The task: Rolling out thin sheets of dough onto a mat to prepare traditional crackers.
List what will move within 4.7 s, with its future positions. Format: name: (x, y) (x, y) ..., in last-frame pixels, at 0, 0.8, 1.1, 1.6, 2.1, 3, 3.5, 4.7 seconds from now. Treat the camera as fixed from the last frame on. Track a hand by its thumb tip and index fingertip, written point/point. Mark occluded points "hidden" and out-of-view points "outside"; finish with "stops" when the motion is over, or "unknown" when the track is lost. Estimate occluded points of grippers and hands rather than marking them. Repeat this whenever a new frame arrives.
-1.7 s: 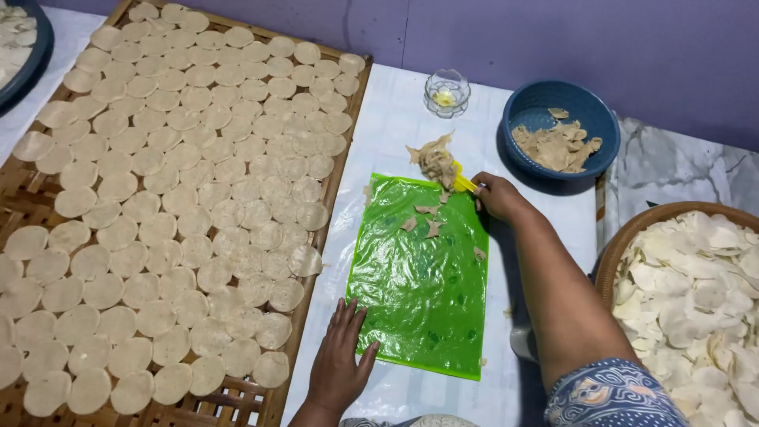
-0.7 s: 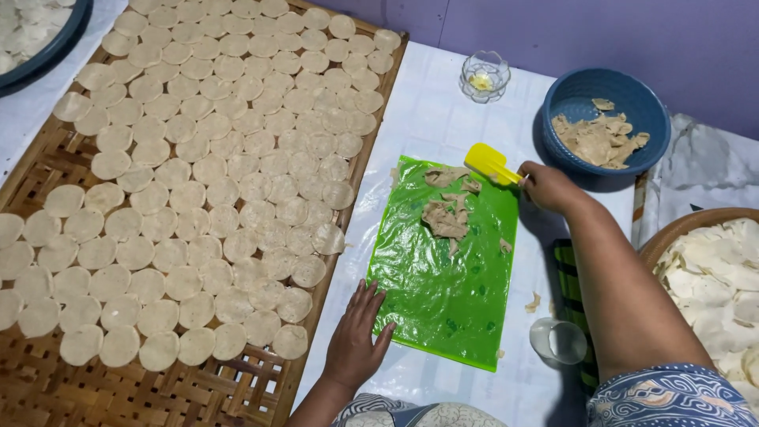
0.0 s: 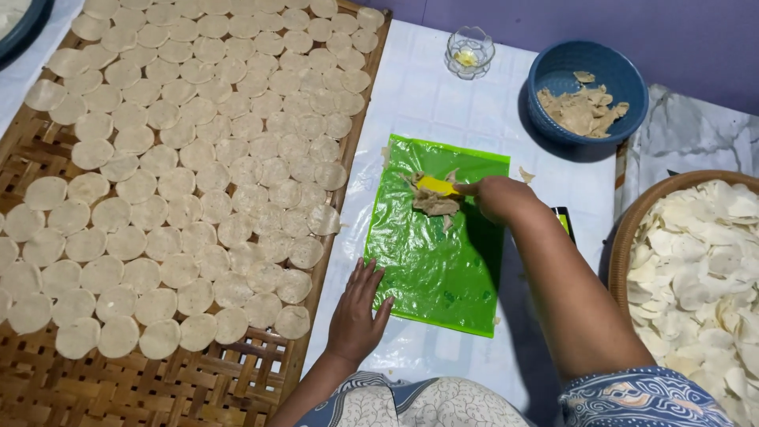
yellow plastic spatula: (451, 190) (470, 258) (495, 296) (497, 311) stops
green and black striped rolling pin: (565, 225) (565, 225) (565, 225) (595, 317) (513, 282) (434, 185) (432, 189) (441, 239)
left hand: (391, 299)/(381, 270) (383, 299)/(374, 270) (379, 301)/(370, 272) (375, 305)/(365, 276) (363, 248)/(370, 226) (402, 142)/(392, 116) (396, 156)/(385, 126) (389, 258)/(392, 216)
right hand: (482, 200)/(456, 191) (480, 300)/(470, 256) (492, 332)/(496, 300) (549, 332)/(589, 300) (530, 302)/(542, 256) (456, 158)/(468, 136) (451, 170)/(462, 144) (530, 256)/(538, 259)

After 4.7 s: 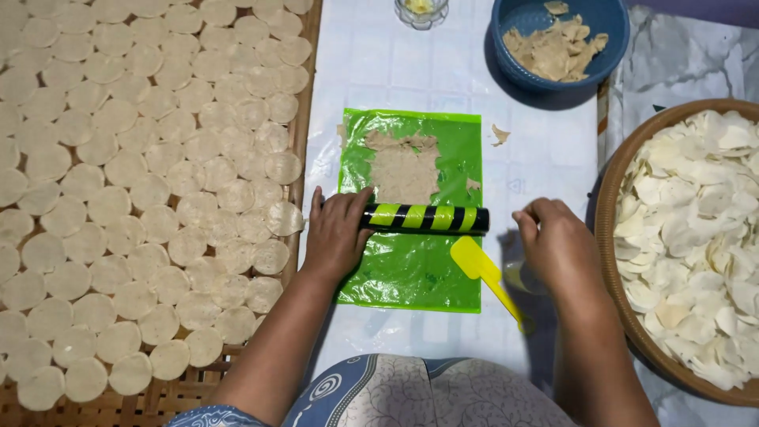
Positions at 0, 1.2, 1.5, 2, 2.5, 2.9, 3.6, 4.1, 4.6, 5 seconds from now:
yellow plastic spatula: (489, 274) (440, 189) (447, 183) (437, 148) (408, 137) (448, 234) (446, 281) stops
green and black striped rolling pin: (409, 217) (334, 178) (331, 180) (336, 179) (335, 180) (336, 179) (402, 166) (402, 160) stops
large portion of beige dough: (403, 170) (404, 172) (400, 175) (404, 175) (406, 179) (405, 180) (406, 193) stops
left hand: (371, 232)/(368, 188) (356, 218)/(332, 199) (352, 223)/(331, 202) (356, 223)/(333, 202) (356, 228)/(332, 206) (360, 224)/(336, 202) (384, 168)/(380, 141) (376, 142)/(367, 108) (378, 121)/(368, 95) (378, 142)/(368, 108)
right hand: (518, 214)/(527, 215) (436, 208)/(445, 205) (449, 203)/(454, 197) (456, 168)/(455, 162) (425, 136)/(420, 137) (473, 244)/(461, 227) (426, 161)/(447, 126) (428, 143)/(460, 109) (428, 129)/(457, 94) (426, 150)/(456, 113)

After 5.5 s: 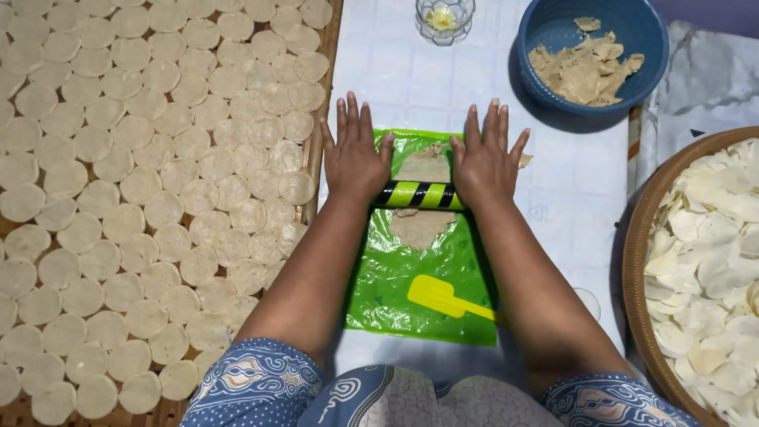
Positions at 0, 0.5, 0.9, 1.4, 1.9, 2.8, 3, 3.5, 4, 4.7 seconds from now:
yellow plastic spatula: (457, 305) (457, 305) (457, 305) (499, 308) (517, 353) (517, 353) (517, 353) (494, 332) (517, 292) (527, 329)
green and black striped rolling pin: (420, 196) (414, 222) (416, 251) (424, 264) (422, 259) (422, 259) (417, 248) (416, 272) (417, 227) (416, 260)
large portion of beige dough: (423, 212) (420, 195) (425, 216) (424, 217) (424, 217) (424, 217) (424, 217) (424, 217) (424, 217) (418, 228)
left hand: (390, 134)/(363, 102) (386, 195)/(374, 165) (390, 255)/(382, 220) (391, 260)/(382, 227) (501, 379)/(514, 321) (399, 225)/(416, 205) (403, 223)/(418, 198) (383, 290)/(380, 257) (402, 243)/(387, 207) (386, 237)/(375, 206)
right hand: (454, 136)/(476, 108) (446, 198)/(458, 169) (453, 253)/(473, 217) (525, 336)/(535, 315) (537, 318)/(472, 277) (396, 256)/(396, 210) (440, 200)/(435, 179) (488, 339)/(507, 317) (508, 244)/(514, 230) (444, 239)/(448, 208)

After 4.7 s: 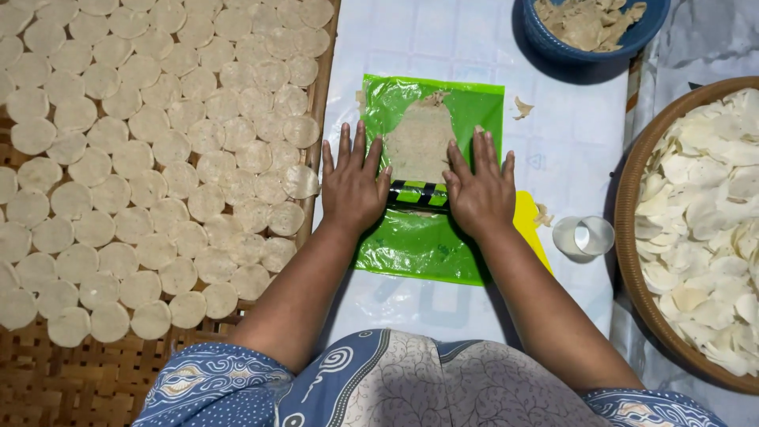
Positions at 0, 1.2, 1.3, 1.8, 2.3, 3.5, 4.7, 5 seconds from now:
green and black striped rolling pin: (417, 196) (422, 173) (423, 165) (424, 125) (418, 157) (414, 219) (417, 129) (421, 95)
large portion of beige dough: (421, 157) (422, 149) (421, 147) (420, 168) (419, 176) stops
left hand: (388, 168)/(377, 136) (395, 166)/(384, 132) (395, 144)/(386, 112) (390, 53)/(369, 18) (378, 130)/(367, 99) (382, 210)/(375, 175) (388, 97)/(375, 61) (388, 30)/outside
right hand: (446, 172)/(452, 141) (453, 171)/(483, 136) (455, 147)/(477, 115) (459, 57)/(478, 25) (452, 138)/(470, 104) (445, 216)/(460, 179) (443, 110)/(473, 75) (450, 32)/(475, 1)

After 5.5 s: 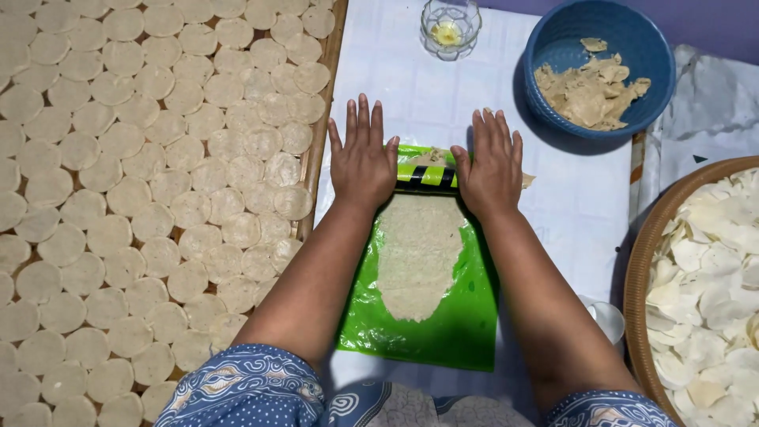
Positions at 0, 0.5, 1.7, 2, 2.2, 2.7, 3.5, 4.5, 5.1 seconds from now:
yellow plastic spatula: (533, 314) (533, 314) (533, 314) (533, 314) (531, 312) (597, 222) (575, 73) (569, 87) (567, 80)
green and black striped rolling pin: (425, 179) (419, 159) (418, 238) (417, 280) (415, 282) (415, 284) (420, 282) (421, 280) (425, 278)
large portion of beige dough: (420, 237) (417, 232) (422, 209) (421, 222) (431, 223) stops
left hand: (396, 137)/(374, 101) (389, 159)/(377, 125) (398, 221)/(391, 186) (365, 294)/(386, 256) (385, 295)/(381, 261) (389, 297)/(382, 262) (396, 297)/(384, 262) (396, 295)/(384, 260) (399, 292)/(389, 258)
right hand: (455, 145)/(477, 113) (429, 163)/(457, 123) (442, 226)/(462, 189) (461, 316)/(472, 279) (530, 346)/(539, 311) (614, 251)/(603, 222) (588, 66)/(592, 58) (571, 104)/(591, 94) (569, 81)/(568, 104)

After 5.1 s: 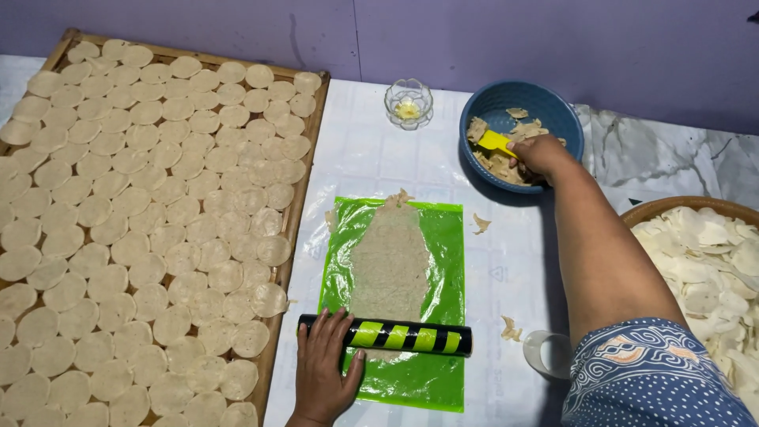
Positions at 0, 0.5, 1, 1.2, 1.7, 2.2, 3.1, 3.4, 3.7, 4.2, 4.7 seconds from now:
yellow plastic spatula: (505, 145) (537, 148) (505, 319) (469, 319) (512, 354) (514, 364) (518, 382) (518, 382) hidden hidden hidden
green and black striped rolling pin: (385, 334) (380, 336) (396, 360) (395, 377) (392, 380) (409, 301) (409, 320) (408, 327) (413, 289) (410, 297) (415, 307)
large portion of beige dough: (390, 272) (390, 272) (390, 272) (390, 272) (390, 272) (408, 270) (406, 281) (405, 276) (413, 266) stops
small lump of beige dough: (477, 129) (504, 115) (468, 289) (436, 299) (431, 308) (429, 305) (426, 299) (427, 303) (430, 312) (431, 318) (429, 287)
left hand: (360, 350)/(349, 316) (354, 352)/(345, 317) (391, 379)/(389, 343) (389, 396)/(389, 359) (388, 401)/(384, 362) (410, 319)/(408, 285) (400, 312)/(393, 278) (394, 331)/(390, 294) (399, 260)/(394, 231) (397, 279)/(393, 251) (388, 257)/(369, 224)
right hand: (509, 145)/(511, 164) (538, 152)/(535, 171) (509, 325)/(511, 338) (487, 338)/(475, 316) (523, 373)/(515, 342) (461, 300)/(468, 279) (446, 319)/(469, 286) (445, 336)/(472, 299) (448, 262)/(463, 233) (450, 284)/(460, 256) (449, 259)/(462, 230)

